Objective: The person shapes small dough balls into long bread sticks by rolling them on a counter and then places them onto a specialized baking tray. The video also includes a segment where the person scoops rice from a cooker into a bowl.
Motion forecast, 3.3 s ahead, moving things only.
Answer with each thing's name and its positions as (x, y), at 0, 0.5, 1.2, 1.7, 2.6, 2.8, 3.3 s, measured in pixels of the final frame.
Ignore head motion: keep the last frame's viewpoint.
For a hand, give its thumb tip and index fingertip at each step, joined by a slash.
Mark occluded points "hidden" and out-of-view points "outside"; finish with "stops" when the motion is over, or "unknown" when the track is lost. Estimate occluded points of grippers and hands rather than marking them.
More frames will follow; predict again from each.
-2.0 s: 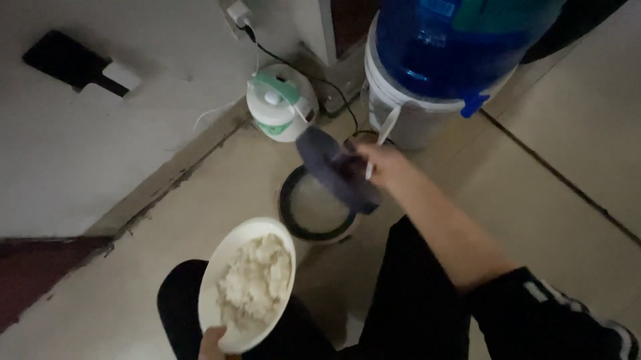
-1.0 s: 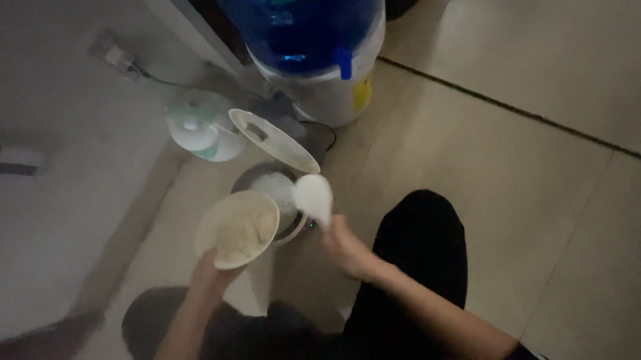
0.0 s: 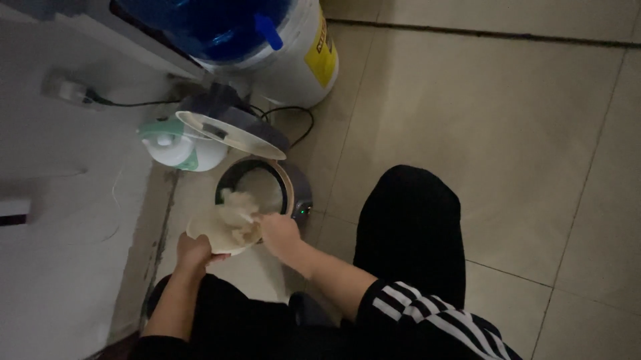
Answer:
white bowl: (222, 228) (207, 221) (203, 223) (193, 219) (204, 225) (206, 234) (169, 257)
white rice paddle: (246, 216) (220, 235) (218, 233) (226, 233) (251, 223) (228, 239) (281, 71)
clump of cooked rice: (238, 213) (258, 193) stops
left hand: (203, 234)/(198, 230) (212, 232)/(183, 222) (176, 246)/(161, 236) (160, 238)/(153, 224) (177, 237)/(168, 223) (177, 242)/(170, 229) (145, 291)/(154, 282)
right hand: (263, 225)/(261, 227) (228, 239)/(227, 231) (229, 232)/(231, 224) (239, 232)/(236, 225) (255, 233)/(255, 235) (252, 238)/(255, 239) (267, 117)/(278, 109)

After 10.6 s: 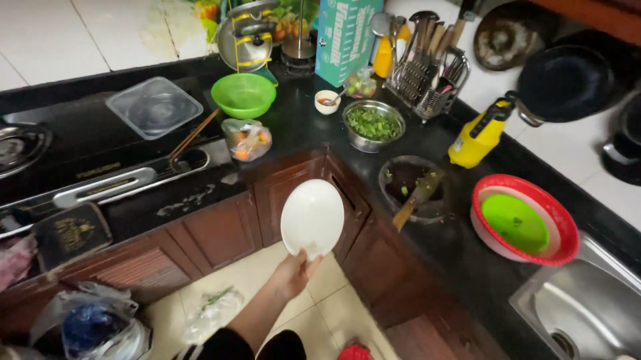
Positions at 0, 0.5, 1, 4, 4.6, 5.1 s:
white bowl: (311, 219) (295, 150) (295, 131) hidden hidden hidden
left hand: (304, 250)/(302, 245) (300, 159)/(301, 163) (297, 161)/(303, 167) unknown

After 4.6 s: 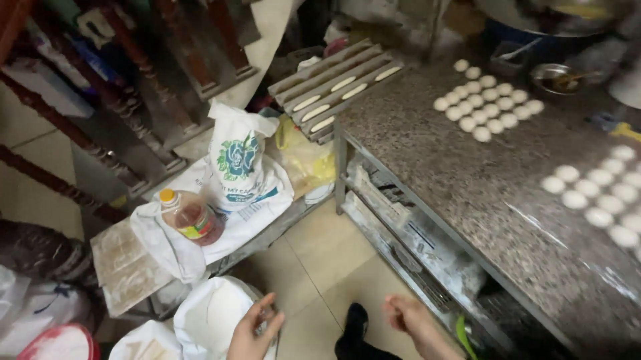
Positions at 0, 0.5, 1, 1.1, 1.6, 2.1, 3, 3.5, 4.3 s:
piece of white dough: (461, 66) (461, 66) (461, 66) (461, 66) (461, 66) (465, 62) (462, 68) (462, 68) (438, 108)
left hand: (281, 316)/(274, 297) (336, 145)/(354, 150) (399, 93)/(401, 98) (411, 88)/(412, 92) (460, 55)/(461, 55) (466, 48)/(470, 56) (445, 60)/(449, 58) (467, 67)/(457, 72) (441, 105)/(441, 108)
right hand: (391, 300)/(386, 302) (440, 189)/(448, 189) (479, 156)/(497, 159) (481, 153)/(498, 157) (484, 153)/(499, 151) (484, 155)/(497, 153) (485, 155)/(498, 153) (484, 156)/(497, 153) (472, 115)/(462, 122)

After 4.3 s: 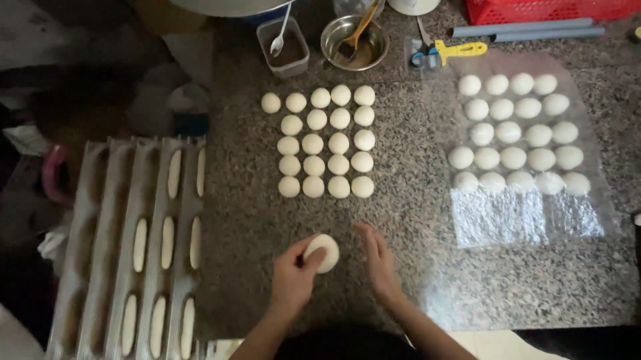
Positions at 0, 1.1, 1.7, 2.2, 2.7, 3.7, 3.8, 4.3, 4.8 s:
piece of white dough: (322, 253) (426, 259) (368, 297) (356, 295) (354, 258) (360, 240) (366, 252) (358, 244) (357, 249)
left hand: (322, 250)/(318, 238) (432, 259)/(418, 274) (348, 271)/(347, 294) (321, 284)/(338, 287) (332, 287)/(336, 280) (361, 264)/(364, 239) (360, 256)/(362, 242) (354, 267)/(363, 245) (352, 272)/(363, 252)
right hand: (368, 231)/(353, 226) (433, 256)/(419, 282) (401, 256)/(388, 281) (360, 285)/(358, 290) (359, 298)/(362, 295) (373, 268)/(369, 248) (376, 256)/(369, 246) (365, 276)/(364, 252) (366, 278)/(363, 249)

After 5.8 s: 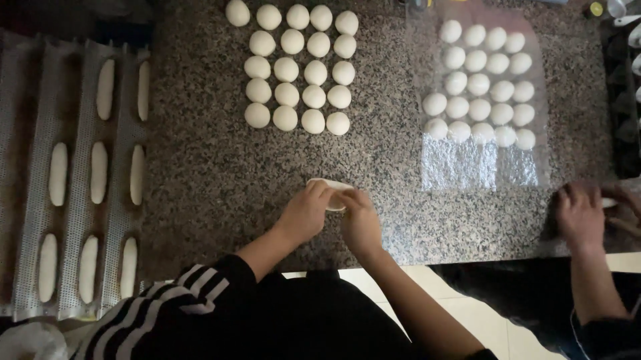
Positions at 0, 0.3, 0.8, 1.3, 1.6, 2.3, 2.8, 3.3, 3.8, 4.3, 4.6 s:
piece of white dough: (332, 193) (329, 189) (325, 192) (325, 197) (327, 203) (326, 208) hidden hidden hidden hidden (328, 237)
left hand: (320, 198)/(332, 193) (323, 204)/(333, 193) (318, 203)/(333, 190) (313, 218)/(330, 196) (326, 228)/(333, 211) (318, 224)/(325, 216) (321, 258)/(326, 210) (333, 238)/(340, 187) (328, 219)/(348, 175) (340, 189)/(345, 141) (311, 251)/(323, 218)
right hand: (347, 207)/(337, 196) (342, 221)/(337, 198) (335, 220)/(335, 192) (343, 224)/(335, 201) (320, 240)/(330, 214) (326, 245)/(328, 221) (318, 249)/(322, 218) (313, 222)/(334, 183) (318, 216)/(337, 173) (333, 181)/(338, 154) (329, 246)/(345, 216)

